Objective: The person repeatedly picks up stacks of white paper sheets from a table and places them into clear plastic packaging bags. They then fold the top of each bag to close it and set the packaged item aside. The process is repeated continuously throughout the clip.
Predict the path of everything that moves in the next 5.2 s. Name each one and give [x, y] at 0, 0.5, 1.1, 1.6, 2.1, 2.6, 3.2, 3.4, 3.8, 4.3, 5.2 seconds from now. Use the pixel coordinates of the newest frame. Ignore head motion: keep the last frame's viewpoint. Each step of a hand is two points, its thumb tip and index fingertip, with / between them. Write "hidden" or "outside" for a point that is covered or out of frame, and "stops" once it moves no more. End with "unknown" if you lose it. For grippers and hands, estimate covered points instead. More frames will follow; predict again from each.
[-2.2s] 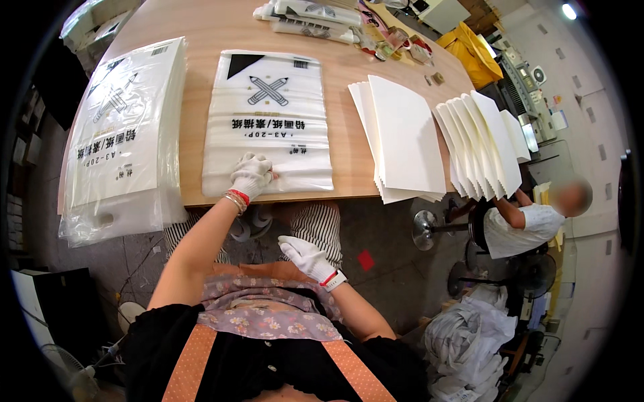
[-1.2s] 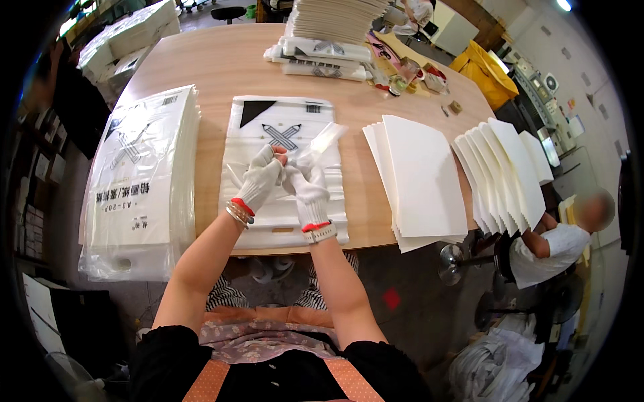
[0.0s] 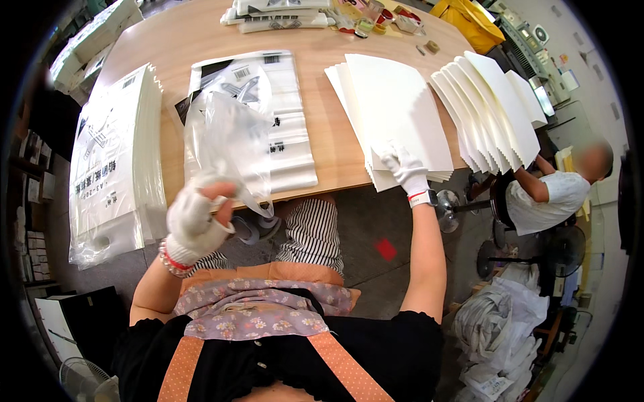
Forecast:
clear printed plastic bag: [231, 136] [231, 136] [226, 141] [275, 153] [265, 141] [251, 231] [196, 164] [109, 142] [104, 164] stops
stack of white paper sheets: [397, 113] [354, 182] [348, 178] [308, 188] [264, 202] [245, 238] [194, 166] [107, 137] [104, 158] stops
clear printed plastic bag: hidden hidden hidden [124, 219] [124, 219] [124, 219] [124, 219] [124, 219] [124, 219] [198, 136] [233, 115]
left hand: [232, 200]/[236, 189] [310, 208]/[314, 195] [247, 135]/[223, 101] [341, 214]/[347, 194] [207, 190]/[205, 178] [214, 299]/[217, 287] [141, 267]/[146, 271] [65, 246]/[72, 240] [156, 254]/[155, 250] [249, 177]/[248, 174] [230, 109]/[234, 90]
right hand: [384, 157]/[392, 142] [374, 213]/[368, 216] [346, 225]/[350, 210] [330, 217]/[335, 200] [323, 181]/[328, 155] [312, 292]/[310, 270] [256, 209]/[249, 197] [186, 190]/[179, 185] [218, 225]/[216, 227] [288, 224]/[283, 223] [235, 165]/[238, 153]

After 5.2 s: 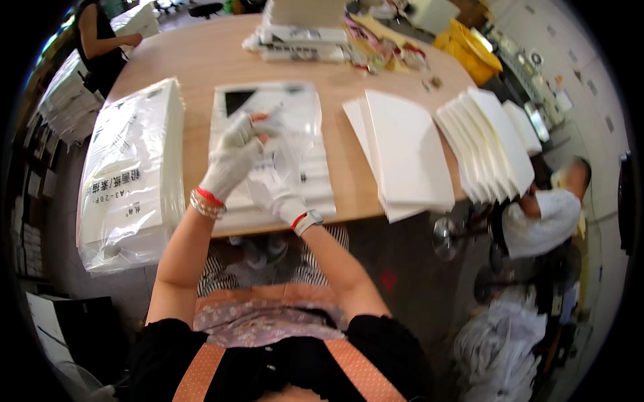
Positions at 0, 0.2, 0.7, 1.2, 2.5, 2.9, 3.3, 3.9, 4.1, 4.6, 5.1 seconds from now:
clear printed plastic bag: [270, 146] [269, 163] [270, 160] [270, 160] [280, 145] [301, 176] [280, 160] [272, 242] [269, 205] [142, 160] [123, 182]
stack of white paper sheets: [411, 149] [411, 149] [406, 151] [365, 213] [326, 222] [324, 211] [284, 218] [271, 245] [267, 198] [140, 152] [122, 175]
left hand: [266, 140]/[269, 122] [247, 161]/[245, 137] [292, 225]/[299, 216] [322, 243]/[315, 224] [318, 138]/[323, 131] [352, 248]/[363, 232] [252, 207]/[253, 195] [231, 306]/[234, 295] [220, 283]/[222, 279] [96, 251]/[102, 249] [183, 270]/[182, 265]
right hand: [259, 191]/[261, 181] [320, 209]/[321, 193] [399, 171]/[404, 171] [396, 243]/[386, 238] [360, 259]/[359, 247] [351, 232]/[360, 223] [342, 206]/[347, 184] [332, 300]/[336, 278] [348, 277]/[348, 259] [216, 214]/[207, 202] [240, 252]/[237, 250]

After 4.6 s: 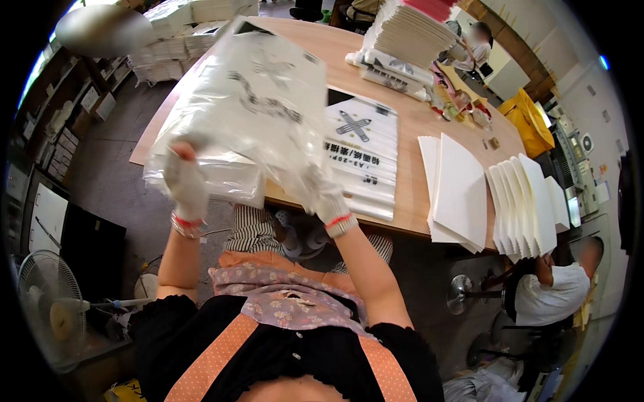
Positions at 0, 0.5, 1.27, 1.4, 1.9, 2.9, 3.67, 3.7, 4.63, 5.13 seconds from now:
clear printed plastic bag: [260, 106] [222, 120] stops
stack of white paper sheets: [262, 98] [224, 113] stops
clear printed plastic bag: [357, 153] [357, 153] [348, 149] [347, 146] [366, 135] [353, 155] [353, 155] [353, 155] [353, 155] [354, 148]
stack of white paper sheets: [460, 191] [460, 191] [460, 191] [460, 191] [460, 191] [462, 189] [458, 187] [457, 188] [417, 225] [444, 218]
left hand: [184, 154]/[194, 155] [235, 222]/[236, 217] [346, 187]/[345, 186] [349, 167]/[348, 169] [382, 150]/[389, 138] [397, 242]/[404, 238] [379, 256]/[381, 251] [378, 256]/[381, 252] [383, 260]/[391, 232] [373, 165]/[378, 152]
right hand: [306, 178]/[300, 166] [304, 222]/[299, 221] [360, 198]/[354, 197] [357, 184]/[357, 186] [343, 183]/[350, 174] [436, 215]/[457, 200] [442, 208]/[452, 200] [444, 208]/[453, 199] [415, 256]/[406, 247] [418, 260]/[424, 253]

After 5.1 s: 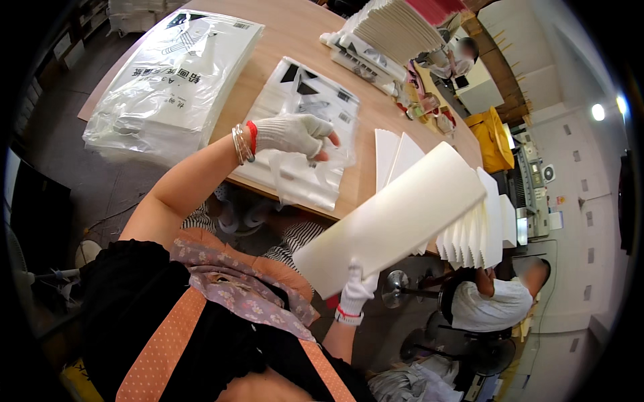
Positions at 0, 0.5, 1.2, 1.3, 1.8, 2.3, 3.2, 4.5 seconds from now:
clear printed plastic bag: [307, 131] [333, 168] [294, 187] [276, 218] [296, 185] [195, 66] [176, 82] [176, 82]
stack of white paper sheets: [390, 219] [323, 204] [277, 209] [279, 215] [299, 179] [199, 58] [180, 75] [180, 75]
clear printed plastic bag: hidden [314, 100] [314, 100] [314, 100] [314, 100] [314, 100] [303, 126] [326, 135]
left hand: [322, 152]/[331, 139] [343, 229]/[347, 219] [220, 213]/[221, 207] [201, 262]/[210, 250] [236, 219]/[238, 218] [113, 105]/[115, 98] [288, 175]/[282, 172] [300, 131]/[312, 109]
right hand: [357, 259]/[364, 252] [330, 237]/[344, 229] [317, 250]/[335, 233] [303, 288]/[320, 270] [335, 262]/[336, 252] [235, 148]/[227, 143] [292, 224]/[287, 219] [355, 201]/[366, 191]

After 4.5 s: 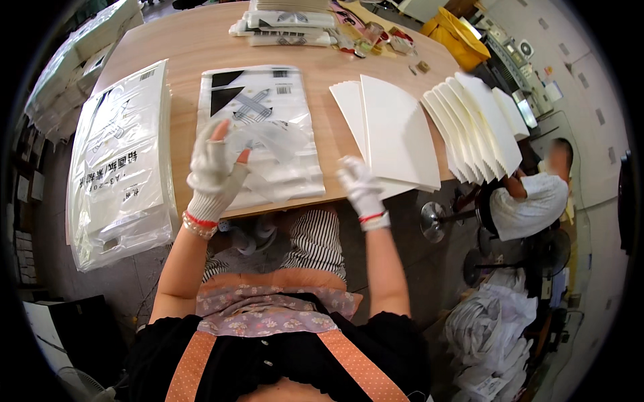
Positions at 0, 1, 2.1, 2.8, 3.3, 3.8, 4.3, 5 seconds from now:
clear printed plastic bag: [262, 136] [263, 147] [259, 134] [259, 138] [264, 244] [274, 207] [109, 177] [109, 166]
stack of white paper sheets: [399, 133] [351, 194] [275, 194] [268, 204] [268, 247] [279, 198] [109, 166] [109, 158]
left hand: [233, 150]/[228, 123] [320, 232]/[315, 216] [287, 191]/[291, 174] [220, 174]/[220, 172] [226, 323]/[231, 311] [249, 275]/[248, 277] [76, 241]/[73, 231] [104, 243]/[84, 229]
right hand: [337, 175]/[344, 158] [393, 223]/[374, 221] [314, 174]/[339, 157] [307, 167]/[313, 150] [326, 308]/[323, 288] [333, 247]/[323, 246] [167, 215]/[172, 218] [148, 247]/[135, 228]

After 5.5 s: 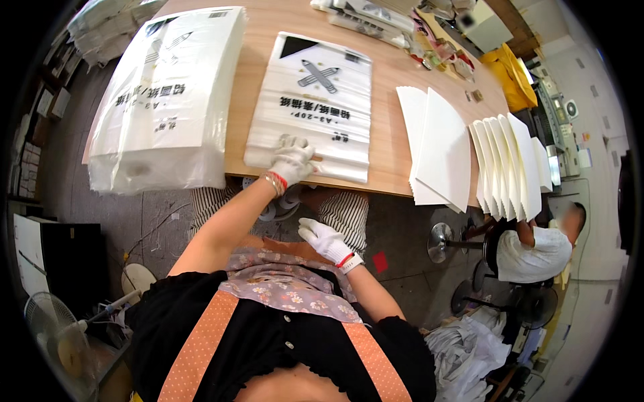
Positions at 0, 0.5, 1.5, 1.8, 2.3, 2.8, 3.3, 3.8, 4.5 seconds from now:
clear printed plastic bag: [313, 106] [325, 103] [326, 106] [326, 106] [326, 106] [323, 97] [324, 108] [308, 198] [312, 138]
stack of white paper sheets: [444, 149] [444, 149] [450, 153] [438, 176] [387, 191] [361, 187] [315, 167] [313, 201] [309, 147]
left hand: [312, 160]/[310, 153] [314, 106]/[316, 110] [346, 168]/[353, 155] [390, 186]/[391, 188] [351, 243]/[363, 212] [362, 126]/[362, 104] [296, 129]/[299, 121] [245, 258]/[254, 245] [275, 217]/[272, 224]
right hand: [302, 231]/[302, 222] [324, 147]/[329, 152] [431, 166]/[441, 164] [398, 204]/[399, 199] [367, 206]/[368, 199] [372, 209]/[375, 200] [373, 147]/[377, 138] [354, 272]/[360, 251] [337, 208]/[329, 200]

